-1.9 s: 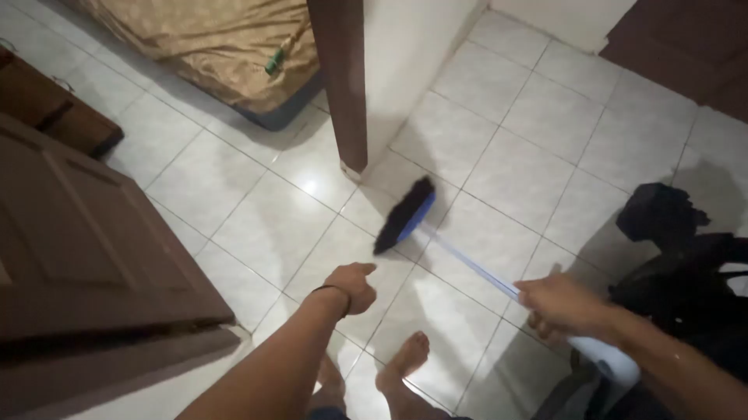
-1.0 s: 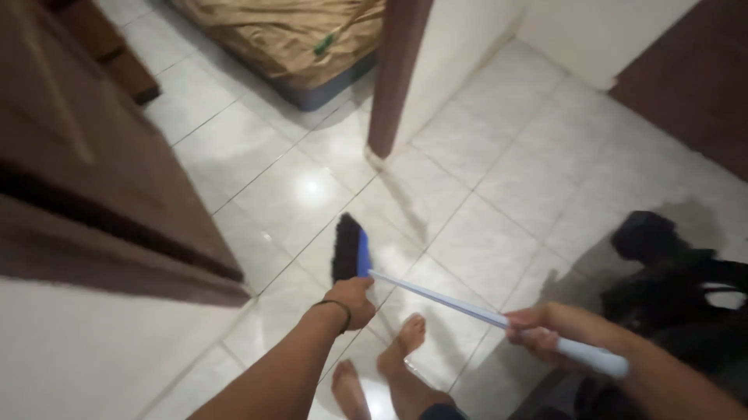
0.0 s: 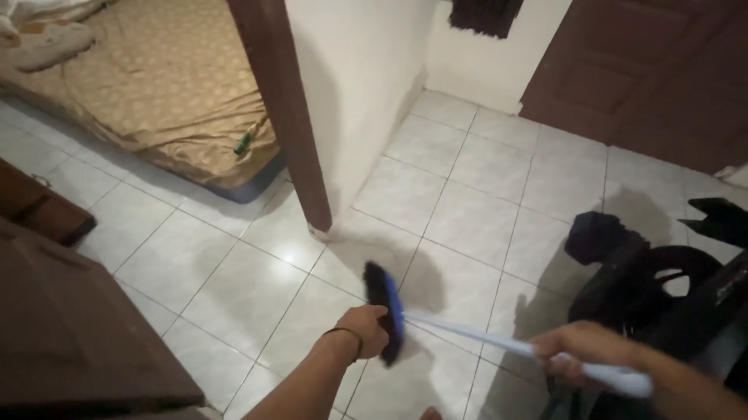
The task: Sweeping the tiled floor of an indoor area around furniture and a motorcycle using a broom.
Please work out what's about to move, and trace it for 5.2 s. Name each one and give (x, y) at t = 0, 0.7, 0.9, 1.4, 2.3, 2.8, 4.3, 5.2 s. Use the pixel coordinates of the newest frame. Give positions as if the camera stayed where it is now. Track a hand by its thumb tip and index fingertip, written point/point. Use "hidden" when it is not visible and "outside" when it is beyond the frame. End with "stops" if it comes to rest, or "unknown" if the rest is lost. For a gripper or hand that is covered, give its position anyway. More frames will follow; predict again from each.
blue broom with black bristles: (470, 333) (452, 229) (447, 212) (472, 177) (516, 173) (551, 180) (602, 100) (624, 61)
left hand: (380, 333)/(383, 317) (398, 272)/(405, 256) (394, 235)/(403, 228) (377, 188)/(388, 185) (432, 162)/(439, 165) (476, 155)/(482, 158) (518, 76)/(520, 81) (534, 59)/(531, 64)
right hand: (537, 348)/(530, 356) (489, 244)/(482, 245) (494, 225)/(497, 235) (496, 192)/(500, 210) (552, 202)/(552, 213) (585, 201)/(581, 211) (619, 115)/(620, 121) (681, 61)/(677, 71)

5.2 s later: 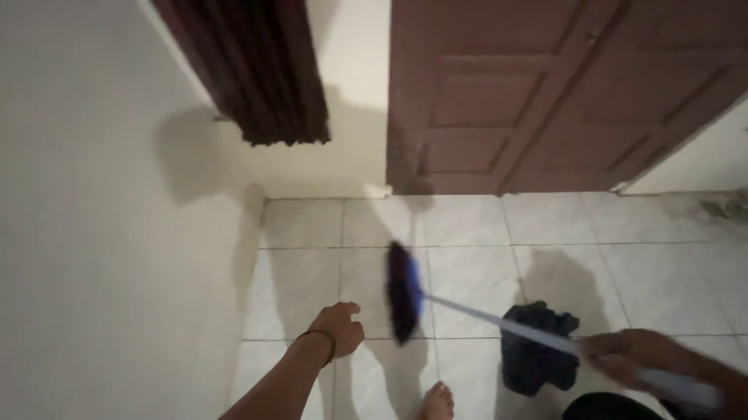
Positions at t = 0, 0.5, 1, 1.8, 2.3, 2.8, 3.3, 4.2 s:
blue broom with black bristles: (497, 320) (566, 261) (363, 236) (489, 169) (413, 171) (560, 192) (703, 158) outside
left hand: (355, 326)/(357, 309) (427, 282)/(427, 269) (348, 259)/(357, 250) (499, 198)/(483, 197) (412, 197)/(400, 200) (543, 218)/(531, 217) (695, 183)/(683, 182) outside/(740, 198)
right hand: (595, 352)/(592, 359) (619, 284)/(618, 295) (401, 197)/(400, 211) (537, 120)/(543, 129) (473, 139)/(479, 157) (652, 160)/(650, 171) outside outside

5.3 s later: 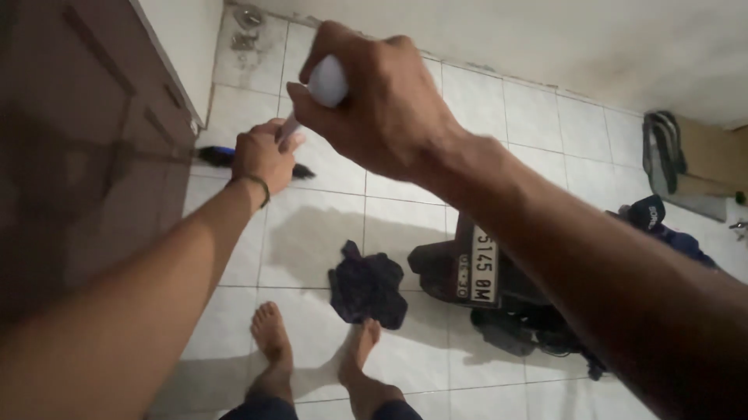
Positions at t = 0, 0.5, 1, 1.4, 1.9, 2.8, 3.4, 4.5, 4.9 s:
blue broom with black bristles: (284, 134) (261, 152) (332, 71) outside outside outside outside (539, 8) (635, 103)
left hand: (300, 137)/(294, 134) (275, 165)/(270, 160) (330, 98)/(325, 101) (361, 26)/(350, 24) outside outside (471, 16)/(475, 25) (507, 30)/(510, 37) (601, 134)/(611, 138)
right hand: (292, 89)/(313, 73) (291, 47)/(322, 67) outside outside outside outside outside outside/(590, 23) (672, 75)/(665, 94)

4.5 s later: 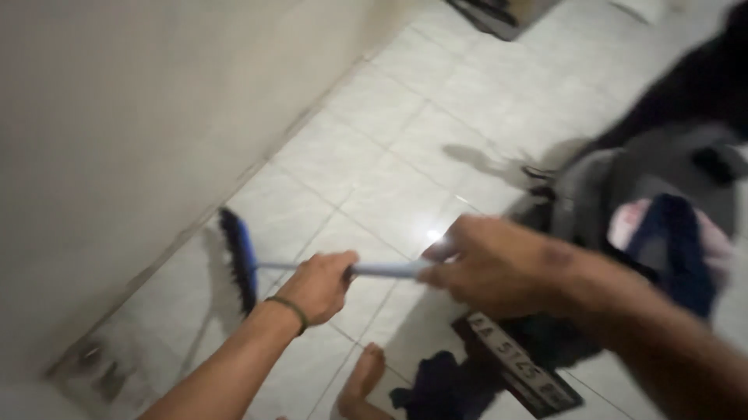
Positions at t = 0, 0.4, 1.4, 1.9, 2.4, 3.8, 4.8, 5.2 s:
blue broom with black bristles: (355, 270) (524, 213) (259, 214) (391, 25) outside (194, 143) (293, 7) outside
left hand: (342, 278)/(350, 275) (509, 224)/(519, 216) (268, 224)/(264, 227) (404, 57)/(399, 64) (402, 36)/(402, 35) (226, 178)/(225, 174) outside outside
right hand: (431, 277)/(435, 276) (569, 245)/(575, 252) (302, 182)/(318, 200) outside outside (201, 99)/(218, 101) outside outside

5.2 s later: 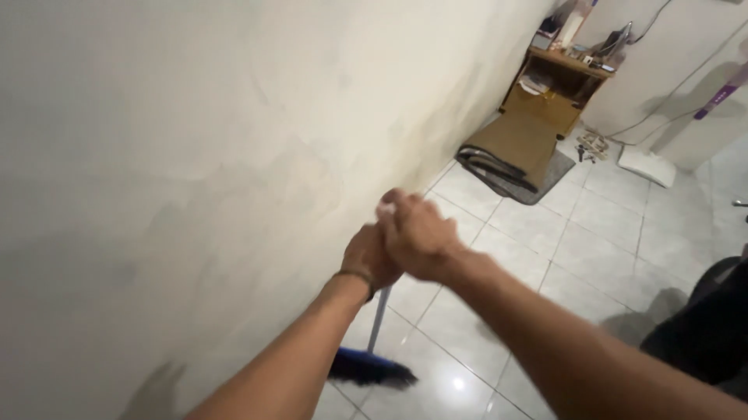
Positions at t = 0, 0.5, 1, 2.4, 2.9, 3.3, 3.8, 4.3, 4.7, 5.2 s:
blue broom with black bristles: (383, 299) (390, 286) (427, 284) (434, 293) (429, 280) (432, 287) (440, 276) (430, 255) (381, 307) (307, 276)
left hand: (399, 248)/(393, 241) (391, 258)/(393, 245) (438, 250)/(439, 244) (454, 270)/(452, 249) (451, 249)/(449, 224) (449, 262)/(441, 241) (451, 257)/(452, 228) (460, 225)/(457, 226) (414, 273)/(416, 260) (316, 248)/(325, 237)
right hand: (380, 211)/(386, 204) (372, 215)/(373, 204) (441, 207)/(438, 197) (459, 213)/(456, 203) (452, 200)/(453, 187) (455, 211)/(451, 194) (459, 208)/(457, 189) (451, 193)/(455, 177) (397, 224)/(407, 203) (262, 210)/(272, 191)

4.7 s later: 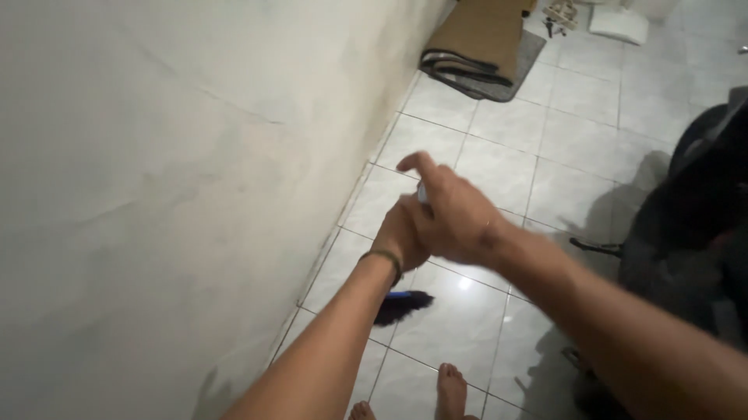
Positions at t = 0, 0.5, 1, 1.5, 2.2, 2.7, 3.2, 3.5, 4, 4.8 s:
blue broom with black bristles: (407, 292) (313, 286) (377, 221) (480, 190) (347, 328) (379, 244) (499, 160) (507, 186) (377, 219) (397, 207)
left hand: (427, 235)/(424, 219) (309, 242)/(316, 226) (394, 177)/(400, 176) (475, 220)/(473, 209) (353, 271)/(361, 261) (394, 196)/(392, 186) (493, 203)/(485, 188) (507, 206)/(494, 197) (399, 250)/(397, 226) (412, 230)/(412, 214)
right hand: (406, 202)/(408, 169) (230, 238)/(233, 205) (360, 150)/(362, 121) (460, 192)/(475, 160) (303, 283)/(296, 241) (364, 176)/(366, 145) (495, 154)/(499, 134) (492, 179)/(496, 156) (360, 219)/(360, 182) (388, 210)/(382, 184)

